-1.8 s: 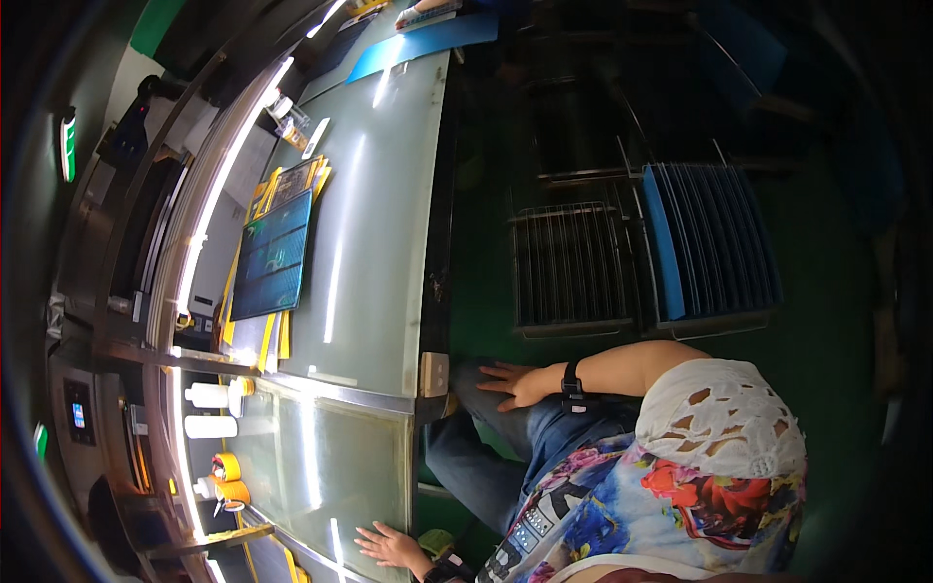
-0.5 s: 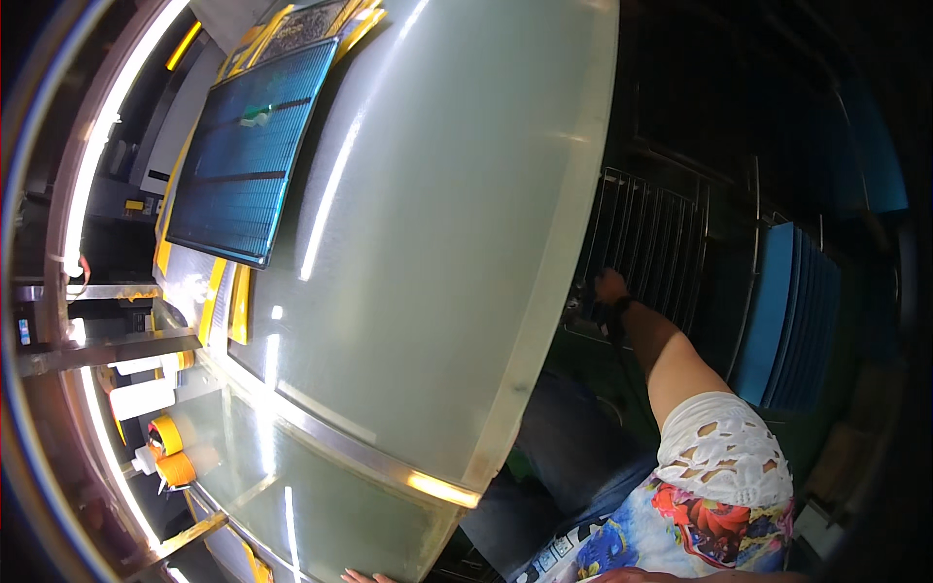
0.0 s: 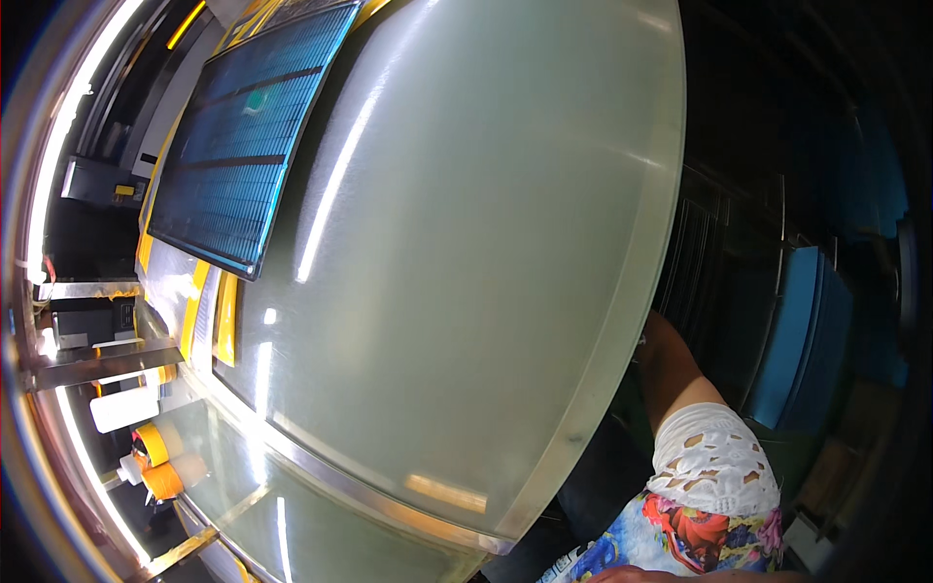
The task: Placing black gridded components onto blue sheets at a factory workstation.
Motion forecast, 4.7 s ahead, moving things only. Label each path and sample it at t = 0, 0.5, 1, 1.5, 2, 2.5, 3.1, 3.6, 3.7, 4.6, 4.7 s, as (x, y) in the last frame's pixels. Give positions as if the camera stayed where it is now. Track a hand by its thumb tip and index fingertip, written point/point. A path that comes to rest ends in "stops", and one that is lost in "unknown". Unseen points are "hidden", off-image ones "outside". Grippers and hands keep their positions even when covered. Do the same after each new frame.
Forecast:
blue sheet: hidden (631, 279) (652, 353) (654, 497) (513, 556) outside (334, 557) (329, 539) (327, 538) (335, 519) (335, 519)
right hand: (611, 279)/(623, 286) (636, 291)/(640, 297) (684, 338)/(669, 340) (689, 417)/(680, 393) (611, 434)/(604, 409) (445, 535)/(424, 538) (416, 486)/(382, 480) (431, 439)/(401, 430) (431, 440)/(403, 430) (411, 329)/(394, 304) (406, 320)/(392, 290)

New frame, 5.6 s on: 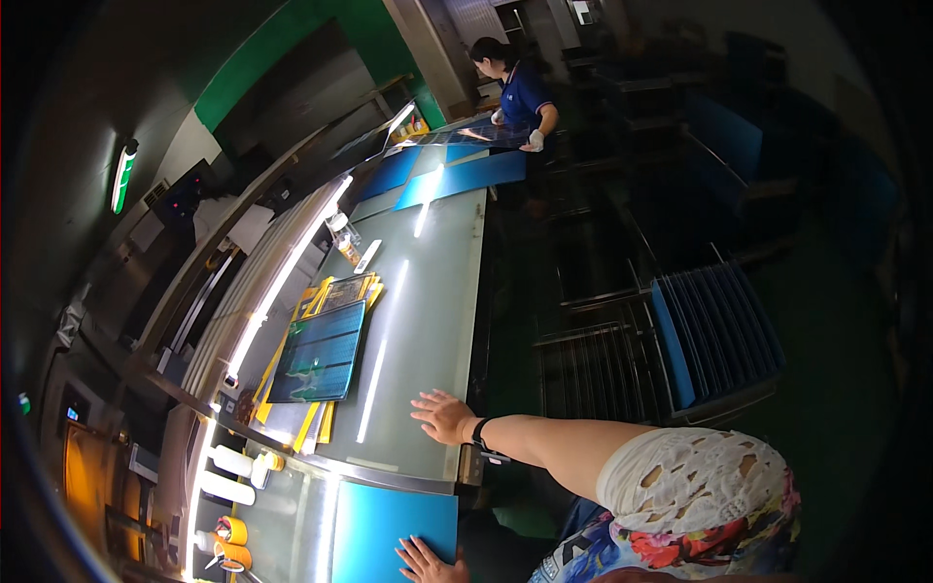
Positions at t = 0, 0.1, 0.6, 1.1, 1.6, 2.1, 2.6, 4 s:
left hand: (456, 562)/(416, 541) (458, 563)/(416, 542) (464, 553)/(415, 542) (469, 548)/(419, 537) unknown

